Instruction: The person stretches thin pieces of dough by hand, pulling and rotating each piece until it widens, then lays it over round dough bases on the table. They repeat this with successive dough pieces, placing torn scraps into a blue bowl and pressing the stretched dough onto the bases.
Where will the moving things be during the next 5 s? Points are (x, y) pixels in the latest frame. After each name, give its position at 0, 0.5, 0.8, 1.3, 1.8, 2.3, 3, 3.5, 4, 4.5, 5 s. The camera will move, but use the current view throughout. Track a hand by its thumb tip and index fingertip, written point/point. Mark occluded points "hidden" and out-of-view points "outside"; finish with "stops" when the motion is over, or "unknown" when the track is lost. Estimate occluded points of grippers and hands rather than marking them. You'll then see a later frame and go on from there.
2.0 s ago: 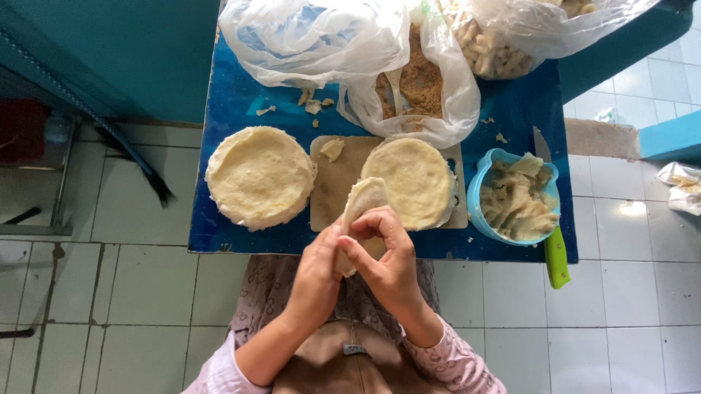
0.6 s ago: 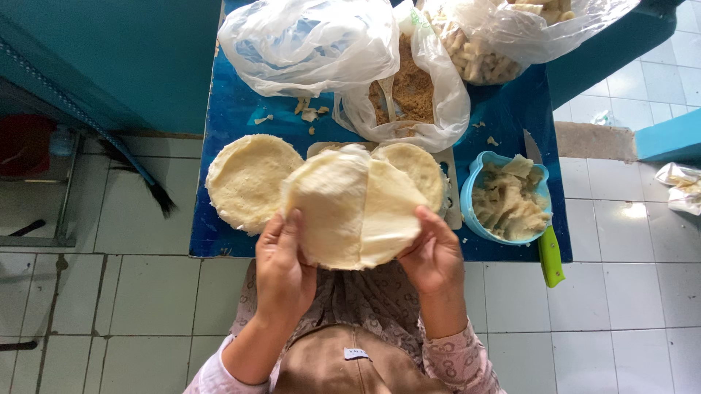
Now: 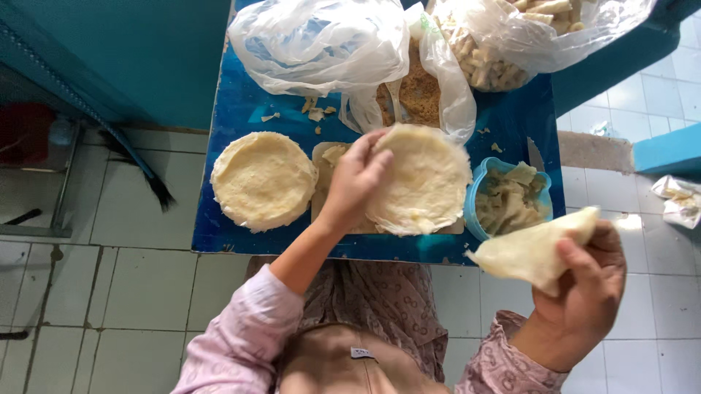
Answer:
thin round dough sheet: (537, 252) (312, 223) (264, 190) (269, 178) (266, 177) (275, 177) (261, 178) stops
thin round dough sheet: (418, 178) (408, 181) (408, 181) (408, 181) (408, 181) (408, 181) (408, 181) (407, 181) (403, 184) (391, 184) (390, 186)
left hand: (387, 153)/(392, 133) (282, 217)/(304, 200) (253, 181)/(266, 183) (242, 152)/(244, 147) (242, 149)/(236, 134) (276, 165)/(266, 133) (299, 184)/(281, 154) (368, 199)/(373, 198) (368, 199)/(375, 202) (368, 190)/(375, 192) (386, 166)/(384, 159)
right hand: (562, 245)/(574, 230) (345, 197)/(337, 183) (308, 170)/(309, 166) (293, 147)/(296, 142) (290, 142)/(293, 124) (299, 134)/(296, 117) (397, 210)/(402, 206) (396, 205)/(400, 205) (393, 202)/(393, 203) (400, 179)/(399, 179) (413, 183)/(415, 181)

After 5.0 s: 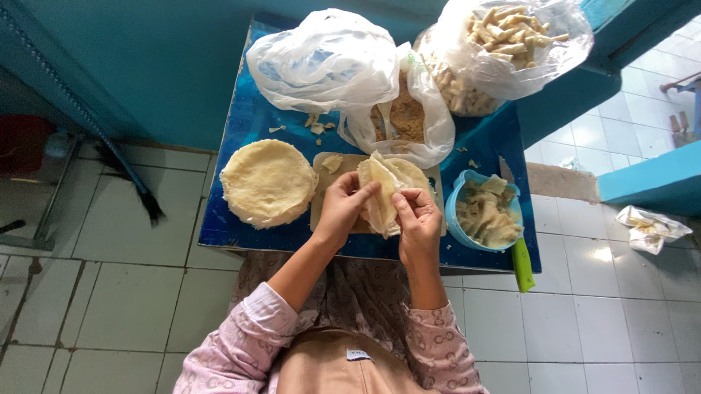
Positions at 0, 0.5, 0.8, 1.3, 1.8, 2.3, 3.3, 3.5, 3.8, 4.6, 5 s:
thin round dough sheet: hidden hidden hidden hidden hidden hidden (355, 217) (335, 201) (320, 199) (401, 182) (401, 182)
thin round dough sheet: (380, 195) (386, 202) (381, 206) (381, 209) (384, 206) (384, 210) (378, 215) (387, 206) (429, 209) (389, 225) (368, 232)
left hand: (376, 179)/(375, 174) (380, 205)/(376, 201) (362, 195)/(361, 191) (356, 186)/(362, 185) (352, 196)/(354, 190) (355, 192)/(360, 192) (354, 203)/(357, 203) (313, 180)/(320, 184) (296, 178)/(303, 176) (340, 213)/(341, 198) (342, 211)/(348, 203)
right hand: (400, 196)/(401, 194) (391, 192)/(390, 190) (402, 196)/(403, 196) (407, 204)/(411, 198) (406, 200)/(409, 194) (408, 202)/(414, 192) (385, 206)/(383, 198) (411, 199)/(410, 191) (447, 190)/(455, 184) (444, 210)/(393, 196) (399, 223)/(385, 213)

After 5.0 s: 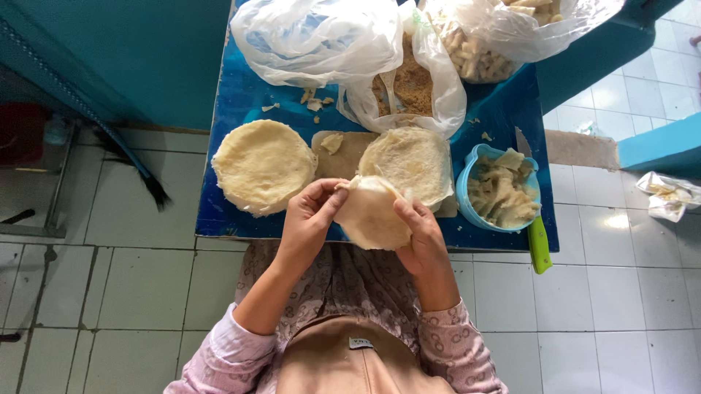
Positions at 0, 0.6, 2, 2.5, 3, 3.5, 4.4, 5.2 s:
thin round dough sheet: (372, 212) (338, 208) (386, 203) (356, 201) (359, 202) (363, 207) stops
left hand: (345, 191)/(351, 182) (293, 176)/(351, 172) (344, 201)/(346, 186) (348, 211)/(344, 183) (357, 219)/(345, 182) (329, 218)/(324, 202) (348, 219)/(348, 209) (343, 213)/(335, 194)
right hand: (406, 202)/(391, 190) (361, 212)/(364, 190) (433, 185)/(428, 176) (392, 212)/(394, 210) (380, 226)/(375, 225) (393, 214)/(384, 212) (363, 230)/(363, 221) (379, 216)/(376, 214)

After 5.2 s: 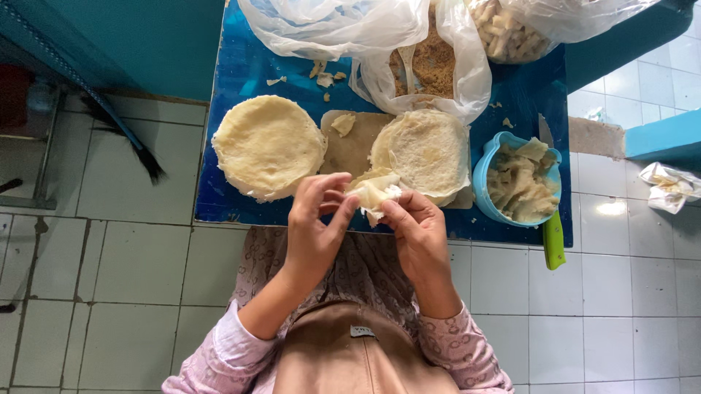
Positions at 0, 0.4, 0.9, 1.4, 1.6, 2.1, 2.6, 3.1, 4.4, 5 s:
thin round dough sheet: (373, 195) (367, 194) (359, 197) (362, 208) (354, 199) (360, 200) (377, 205) (361, 243) (391, 232) (394, 169)
left hand: (353, 201)/(345, 180) (359, 216)/(359, 222) (318, 197)/(328, 201) (349, 208)/(336, 196) (335, 199)/(313, 172) (315, 195)/(311, 163) (325, 209)/(323, 185) (371, 230)/(376, 229) (379, 222)/(381, 218) (387, 154)/(385, 128)
right hand: (391, 204)/(386, 201) (373, 217)/(368, 212) (411, 203)/(407, 199) (385, 211)/(385, 196) (388, 203)/(393, 193) (414, 195)/(411, 182) (410, 197)/(407, 184) (373, 205)/(373, 192) (412, 209)/(422, 206) (412, 146)/(416, 141)

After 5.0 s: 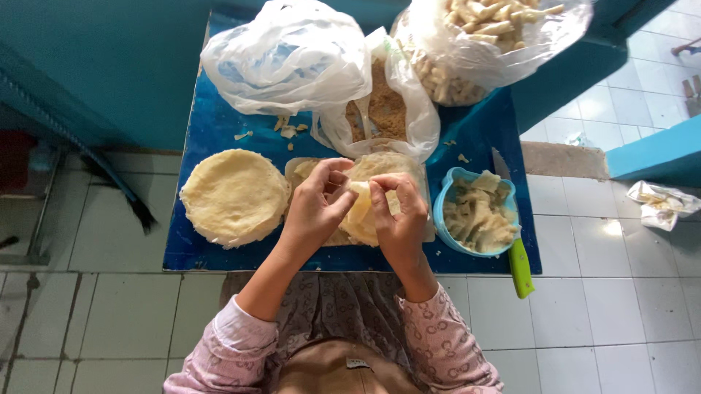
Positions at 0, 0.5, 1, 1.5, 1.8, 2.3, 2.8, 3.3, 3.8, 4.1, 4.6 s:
thin round dough sheet: hidden hidden (342, 216) (336, 201) (334, 211) (268, 185) (261, 238) (250, 303) (250, 195) (250, 197) (235, 194)
thin round dough sheet: (359, 208) (352, 205) (366, 201) (360, 192) (367, 194) (418, 164) (386, 186) stops
left hand: (352, 194)/(348, 170) (345, 188)/(337, 192) (346, 186)/(346, 187) (324, 183)/(323, 178) (343, 185)/(342, 184) (267, 155)/(272, 158) (259, 227)/(271, 209) (240, 292)/(245, 259) (219, 178)/(218, 159) (216, 164)/(210, 147) (192, 198)/(180, 198)
right hand: (373, 186)/(376, 181) (361, 199)/(367, 186) (392, 186)/(390, 181) (392, 172)/(387, 171) (386, 170)/(380, 172) (431, 155)/(434, 150) (290, 247)/(270, 206) (272, 269)/(256, 267) (278, 173)/(270, 156) (276, 161)/(270, 147) (263, 185)/(262, 176)

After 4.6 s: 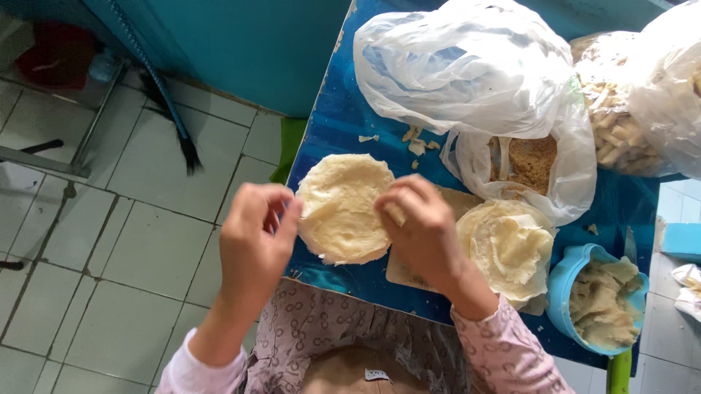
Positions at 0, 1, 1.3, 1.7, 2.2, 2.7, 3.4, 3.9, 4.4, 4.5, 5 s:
thin round dough sheet: (344, 208) (346, 200) (355, 208) (362, 217) (362, 217) (362, 217) (362, 217) hidden hidden hidden hidden
thin round dough sheet: (512, 248) (512, 248) (512, 248) (512, 248) (516, 252) (480, 264) (388, 271) (352, 211) (348, 205) stops
left hand: (300, 201)/(288, 199) (289, 177)/(294, 162) (328, 188)/(338, 163) (349, 226)/(349, 179) (346, 234)/(342, 176) (416, 260)/(438, 254) (369, 267)/(384, 250) (332, 203)/(345, 183) (327, 184)/(328, 157) (324, 183)/(323, 159) (315, 177)/(308, 142)
right hand: (375, 206)/(381, 199) (329, 238)/(319, 227) (362, 240)/(350, 229) (397, 249)/(392, 233) (467, 266)/(474, 258) (457, 293)/(465, 289) (425, 271)/(408, 252) (380, 191)/(375, 189) (371, 180)/(374, 179) (373, 179)/(374, 178) (384, 183)/(388, 173)

